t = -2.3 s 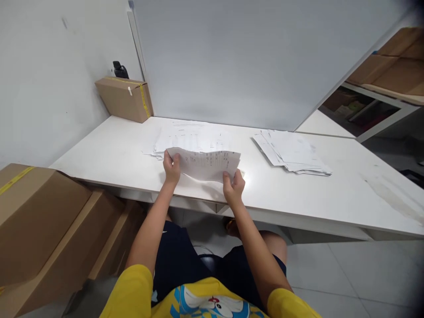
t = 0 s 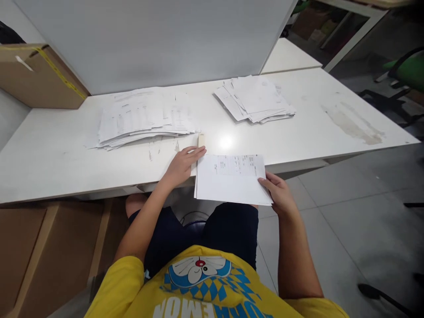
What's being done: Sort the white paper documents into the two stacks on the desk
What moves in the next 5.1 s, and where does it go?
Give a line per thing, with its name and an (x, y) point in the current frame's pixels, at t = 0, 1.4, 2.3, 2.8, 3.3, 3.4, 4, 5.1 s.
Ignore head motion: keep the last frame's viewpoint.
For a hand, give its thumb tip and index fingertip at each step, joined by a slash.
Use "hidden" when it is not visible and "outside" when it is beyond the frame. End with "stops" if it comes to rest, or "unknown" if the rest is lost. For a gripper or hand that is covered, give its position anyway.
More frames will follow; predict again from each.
white printed paper set with handwriting: (232, 178) (261, 100) (256, 101) (260, 100) stops
white paper set with printed table: (129, 115) (129, 115) (129, 115) (129, 115) (134, 121) (129, 116) (223, 155) (247, 161)
cream stapler: (201, 144) (197, 156) (196, 159) stops
left hand: (188, 162)/(208, 151) (202, 169)/(206, 156) (200, 169)/(200, 151) (146, 139)/(137, 126) (129, 129)/(132, 133) (125, 127)/(132, 134) (238, 178)/(236, 150) (223, 165)/(218, 156)
right hand: (257, 178)/(254, 172) (267, 111)/(277, 102) (237, 120)/(247, 113) (236, 120)/(245, 113) unknown

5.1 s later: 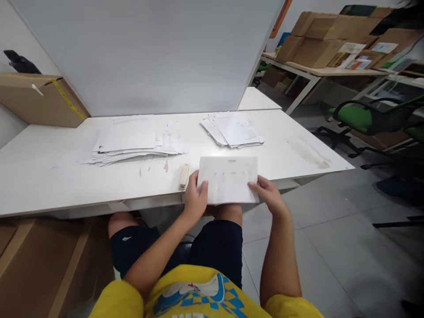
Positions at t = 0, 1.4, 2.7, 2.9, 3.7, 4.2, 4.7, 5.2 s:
white paper set with printed table: (228, 179) (204, 213) (234, 128) (234, 132) (235, 130) (239, 129) stops
blank white paper set: (131, 135) (131, 135) (131, 135) (131, 135) (134, 140) (134, 137) (136, 134) (158, 135)
left hand: (207, 182)/(203, 174) (174, 190)/(189, 180) (181, 193)/(190, 179) (180, 193)/(190, 180) (135, 151)/(138, 151) (144, 154)/(142, 148) (138, 149)/(142, 147) (153, 156)/(139, 136)
right hand: (248, 182)/(246, 179) (230, 216)/(226, 209) (240, 140)/(240, 138) (236, 140)/(247, 133) (235, 142)/(240, 136) (159, 143)/(162, 140) (149, 138)/(153, 139) (180, 136)/(177, 131)

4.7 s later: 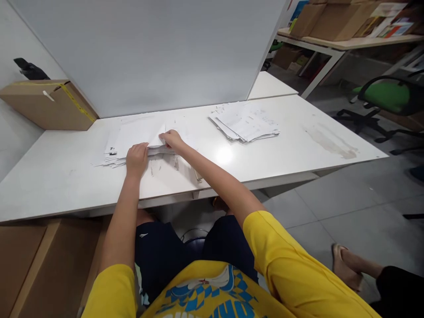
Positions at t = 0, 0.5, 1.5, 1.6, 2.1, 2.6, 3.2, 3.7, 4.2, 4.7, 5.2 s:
blank white paper set: (144, 133) (168, 134) (255, 163) (248, 183) (236, 194) (234, 193) (235, 191) (260, 133) (251, 127) (244, 122) (247, 121)
left hand: (147, 148)/(150, 145) (163, 155)/(148, 134) (225, 170)/(222, 160) (219, 187)/(208, 168) (192, 183)/(196, 173) (188, 179)/(204, 173) (187, 184)/(204, 175) (190, 182)/(203, 172) (191, 181)/(199, 169) (155, 153)/(152, 143) (144, 151)/(148, 149)
right hand: (157, 135)/(161, 136) (190, 133)/(186, 127) (269, 164)/(265, 159) (267, 180)/(262, 176) (254, 191)/(251, 188) (252, 188)/(249, 187) (250, 187)/(248, 186) (279, 147)/(288, 151) unknown

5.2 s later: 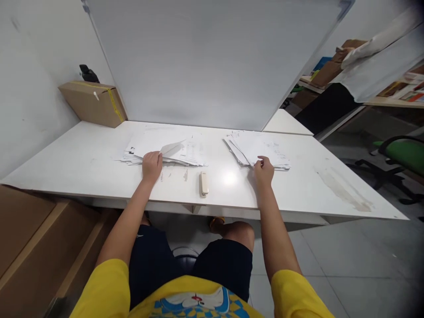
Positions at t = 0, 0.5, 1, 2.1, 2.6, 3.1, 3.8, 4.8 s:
white paper set with QR code: (164, 147) (162, 147) (158, 145) (202, 169) (244, 171) (273, 178) (269, 179) (235, 224)
left hand: (161, 155)/(164, 154) (166, 157)/(170, 154) (174, 157)/(168, 148) (170, 181)/(174, 165) (212, 175)/(204, 158) (245, 173)/(240, 166) (240, 171)/(236, 167) (200, 214)/(198, 199)
right hand: (257, 163)/(255, 158) (255, 168)/(251, 164) (252, 169)/(248, 166) (226, 179)/(217, 172) (262, 180)/(264, 177) (300, 194)/(300, 190) (290, 192)/(295, 190) (259, 228)/(255, 223)

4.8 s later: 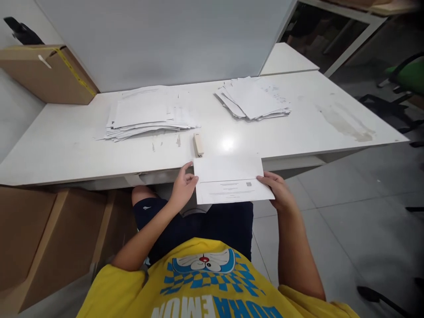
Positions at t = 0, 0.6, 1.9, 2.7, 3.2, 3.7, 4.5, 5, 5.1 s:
white paper set with QR code: (232, 178) (234, 172) hidden (258, 96) stops
white printed paper set with logo: (140, 108) (140, 108) (140, 108) (140, 108) (135, 114) (132, 115) (113, 117) (116, 118) (113, 121)
left hand: (197, 177)/(192, 163) (192, 161)/(203, 147) (189, 162)/(204, 151) (150, 128)/(149, 119) (141, 125)/(135, 115) (138, 123)/(130, 115) (112, 129)/(101, 128) (114, 129)/(111, 128) (112, 129)/(111, 128)

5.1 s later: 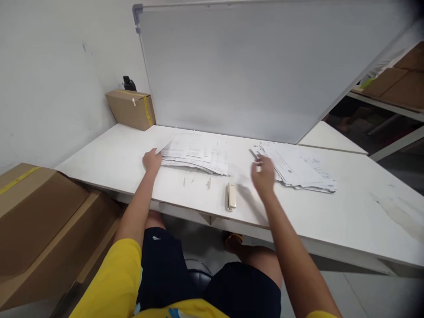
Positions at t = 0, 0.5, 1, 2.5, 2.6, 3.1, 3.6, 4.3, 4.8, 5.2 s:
white printed paper set with logo: (164, 146) (137, 134) (141, 168) (283, 193) (284, 192) (283, 192) (264, 237) (257, 234) (262, 235) (264, 233)
left hand: (160, 150)/(158, 149) (142, 147)/(139, 143) (149, 170)/(145, 159) (246, 193)/(242, 186) (249, 191)/(245, 187) (248, 193)/(246, 189) (226, 189)/(236, 186) (232, 182)/(237, 178) stops
right hand: (255, 163)/(256, 156) (181, 159)/(185, 161) (235, 153)/(230, 155) (304, 207)/(301, 199) (303, 211)/(303, 202) (303, 213)/(298, 208) (296, 254)/(286, 247) (288, 251)/(280, 237) (296, 251)/(288, 234) (297, 241)/(288, 227)

